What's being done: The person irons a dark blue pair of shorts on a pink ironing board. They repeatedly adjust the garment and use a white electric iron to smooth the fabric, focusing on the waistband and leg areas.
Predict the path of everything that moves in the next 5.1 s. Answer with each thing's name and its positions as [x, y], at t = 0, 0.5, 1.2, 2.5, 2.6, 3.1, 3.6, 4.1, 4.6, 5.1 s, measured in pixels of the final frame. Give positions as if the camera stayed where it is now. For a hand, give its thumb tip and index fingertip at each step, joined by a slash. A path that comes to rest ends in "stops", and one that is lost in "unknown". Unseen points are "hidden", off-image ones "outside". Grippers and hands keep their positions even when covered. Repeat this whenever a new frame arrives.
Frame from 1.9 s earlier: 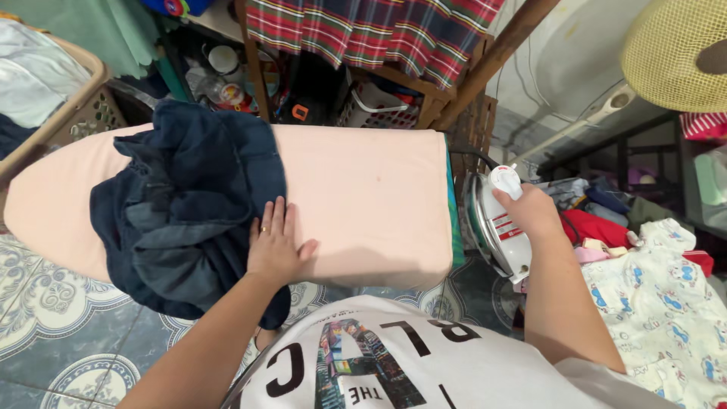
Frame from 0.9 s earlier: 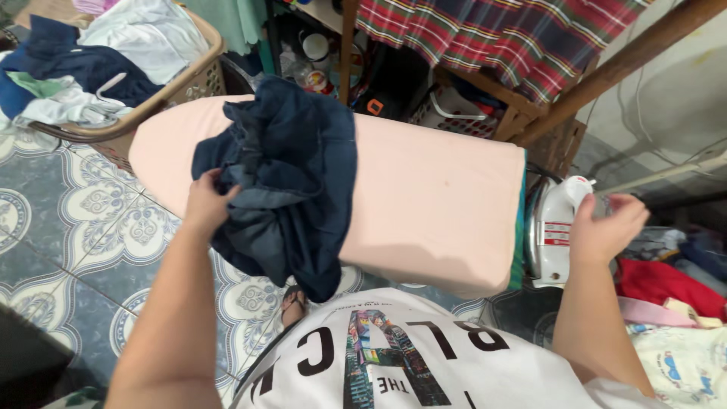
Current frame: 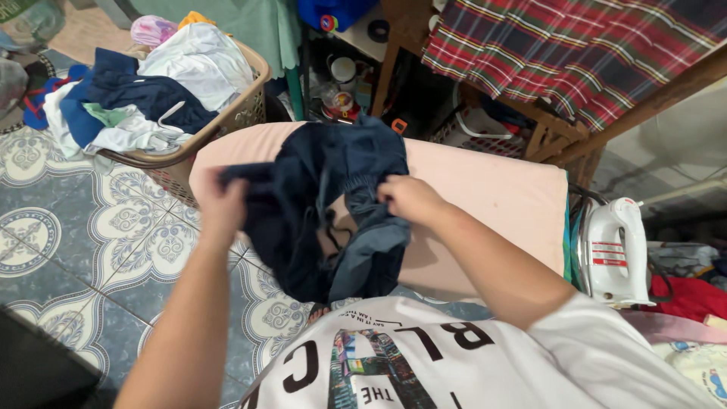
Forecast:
dark blue ruffled shorts: [324, 199] [337, 186] [435, 112] [378, 200] [379, 199] [392, 211] [375, 74] [328, 187] [318, 197] [326, 195]
left hand: [245, 176]/[229, 165] [342, 236]/[329, 212] [376, 80]/[354, 57] [353, 273]/[360, 248] [354, 264]/[352, 256] [363, 162]/[351, 138] [287, 34]/[267, 2] [352, 227]/[336, 210] [387, 195]/[376, 194] [380, 261]/[372, 242]
right hand: [391, 207]/[382, 200] [430, 196]/[416, 188] [549, 116]/[571, 91] [440, 267]/[440, 236] [439, 260]/[440, 241] [463, 192]/[454, 188] [502, 81]/[494, 53] [454, 218]/[455, 200] [447, 223]/[446, 212] [431, 256]/[432, 250]

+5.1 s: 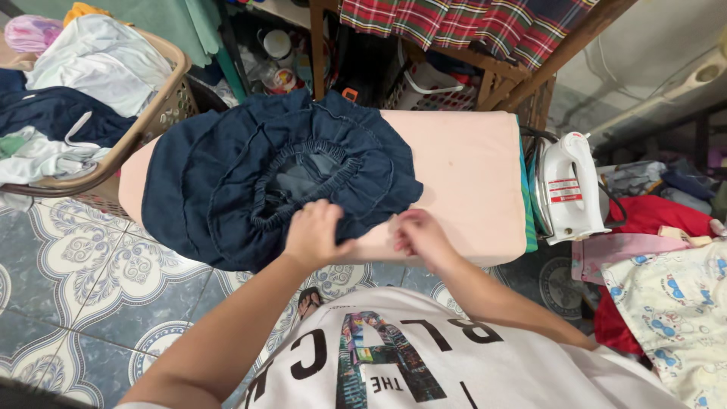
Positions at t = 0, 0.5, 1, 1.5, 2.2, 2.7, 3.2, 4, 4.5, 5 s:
dark blue ruffled shorts: [278, 180] [275, 179] [277, 177] [277, 172] [277, 175] [270, 182] [260, 191] [272, 198] stops
white electric iron: [567, 189] [567, 189] [567, 189] [567, 189] [567, 189] [567, 189] [555, 187] [456, 231] [417, 216] [439, 223]
left hand: [349, 237]/[336, 219] [302, 184]/[294, 177] [368, 212]/[361, 176] [349, 169]/[340, 162] [350, 182]/[344, 166] [347, 189]/[330, 171] [346, 186]/[321, 175] [350, 187]/[334, 182] [343, 184]/[331, 179] [341, 181]/[330, 173]
right hand: [401, 221]/[402, 215] [395, 245]/[393, 239] [429, 168]/[429, 173] [411, 106]/[420, 104] [396, 242]/[395, 237] [490, 192]/[496, 178] [562, 151]/[560, 161] [452, 216]/[459, 205] [404, 209]/[412, 196] [436, 222]/[441, 210]

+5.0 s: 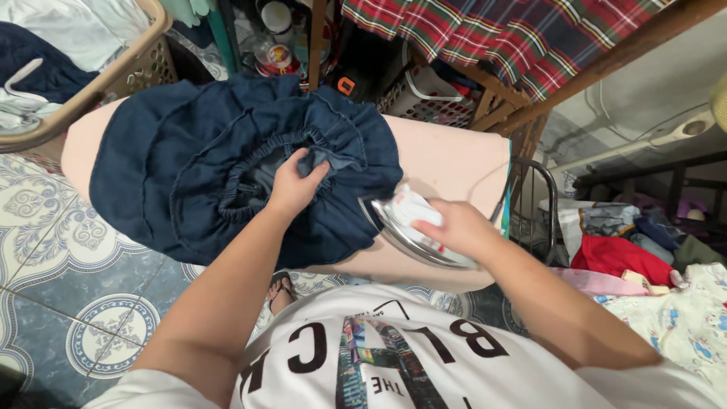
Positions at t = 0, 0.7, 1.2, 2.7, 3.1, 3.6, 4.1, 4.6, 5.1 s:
white electric iron: [418, 225] [422, 218] [426, 218] [421, 223] [385, 214] [385, 217] [387, 215] [394, 221] [374, 208]
left hand: [325, 165]/[316, 155] [319, 200]/[301, 176] [319, 215]/[317, 161] [321, 172]/[311, 159] [294, 157]/[306, 164] [297, 176]/[287, 165] [305, 195]/[292, 176] [241, 141]/[245, 152] [283, 187]/[276, 153]
right hand: [414, 225]/[421, 214] [419, 218]/[428, 207] [417, 210]/[431, 203] [419, 220]/[428, 209] [369, 209]/[385, 199] [367, 209]/[381, 198] [368, 209]/[382, 199] [385, 220]/[391, 207] [357, 199]/[374, 191]

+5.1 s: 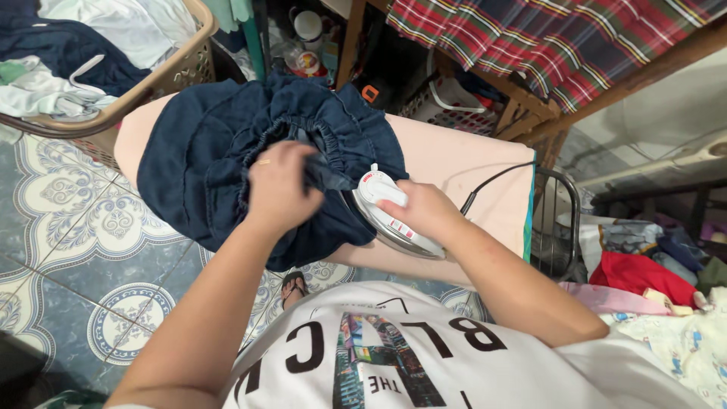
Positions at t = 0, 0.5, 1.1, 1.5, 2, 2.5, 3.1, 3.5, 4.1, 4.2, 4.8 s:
white electric iron: [394, 215] [408, 226] [422, 229] [466, 234] [446, 208] [426, 168] [422, 192] [399, 182] [395, 191] [400, 190] [390, 183]
left hand: [309, 189]/[306, 157] [300, 157]/[295, 160] [309, 170]/[296, 166] [350, 241]/[350, 234] [351, 216]/[358, 206] [381, 240]/[382, 222] [303, 169]/[298, 168] [299, 174]/[289, 180] [329, 178]/[319, 172] [311, 164]/[305, 160] [303, 159]/[295, 149]
right hand: [378, 205]/[395, 199] [399, 216]/[413, 210] [419, 223]/[432, 217] [461, 218]/[472, 216] [449, 193]/[455, 186] [422, 156]/[439, 147] [415, 188]/[422, 179] [383, 176]/[392, 164] [382, 189]/[394, 178] [386, 183]/[398, 174] [376, 171]/[392, 164]

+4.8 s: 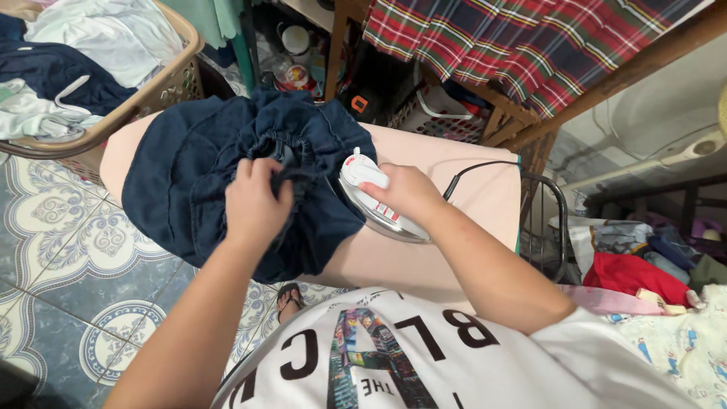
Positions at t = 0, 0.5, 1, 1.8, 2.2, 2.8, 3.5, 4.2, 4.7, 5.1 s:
dark blue ruffled shorts: [248, 182] [242, 184] [237, 187] [230, 181] [231, 174] [243, 175] [276, 185] [278, 192] [260, 190] [251, 189]
white electric iron: [378, 198] [440, 210] [427, 211] [400, 208] [455, 195] [487, 199] [487, 199] [487, 199] [466, 204] [439, 228]
left hand: [288, 182]/[279, 172] [349, 214]/[350, 205] [354, 251]/[353, 234] [264, 166]/[273, 162] [278, 169]/[263, 154] [297, 166]/[312, 156] [354, 208]/[343, 201] [341, 214]/[326, 205] [351, 224]/[343, 211] [325, 203]/[319, 200]
right hand: [363, 188]/[379, 179] [437, 186]/[450, 184] [424, 202]/[434, 196] [390, 199]/[404, 195] [447, 170]/[466, 167] [418, 195]/[421, 186] [416, 199]/[426, 189] [436, 224]/[429, 224] [464, 186]/[476, 182] [439, 227]/[449, 211]

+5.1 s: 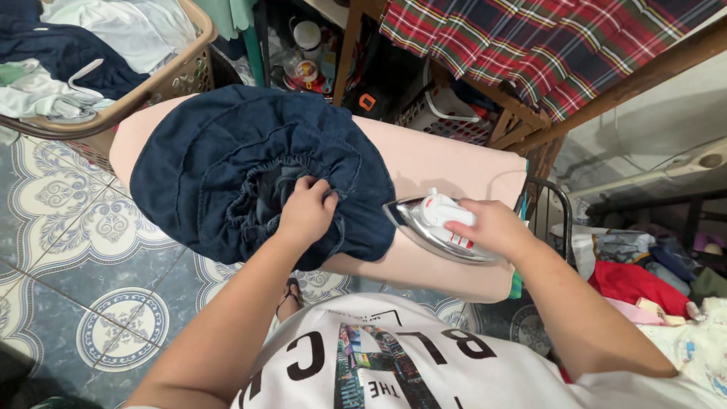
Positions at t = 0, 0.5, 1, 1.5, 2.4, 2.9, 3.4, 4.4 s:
dark blue ruffled shorts: [261, 176] [257, 179] [267, 180] [265, 181] [288, 178] [293, 180] [294, 193] [307, 196]
white electric iron: [445, 228] [394, 214] [408, 223] [434, 220] [418, 192] [417, 188] [416, 187] [396, 170]
left hand: [333, 196]/[327, 192] [320, 188]/[313, 192] [320, 194]/[319, 201] [323, 212]/[321, 212] [353, 128]/[346, 114] [338, 153]/[325, 145] [320, 167]/[316, 148] [298, 98]/[295, 87]
right hand: [446, 227]/[457, 212] [382, 215]/[396, 202] [406, 223]/[419, 212] [428, 209]/[444, 202] [413, 174]/[428, 175] [413, 172]/[429, 177] [412, 171]/[427, 175] [387, 153]/[408, 152]

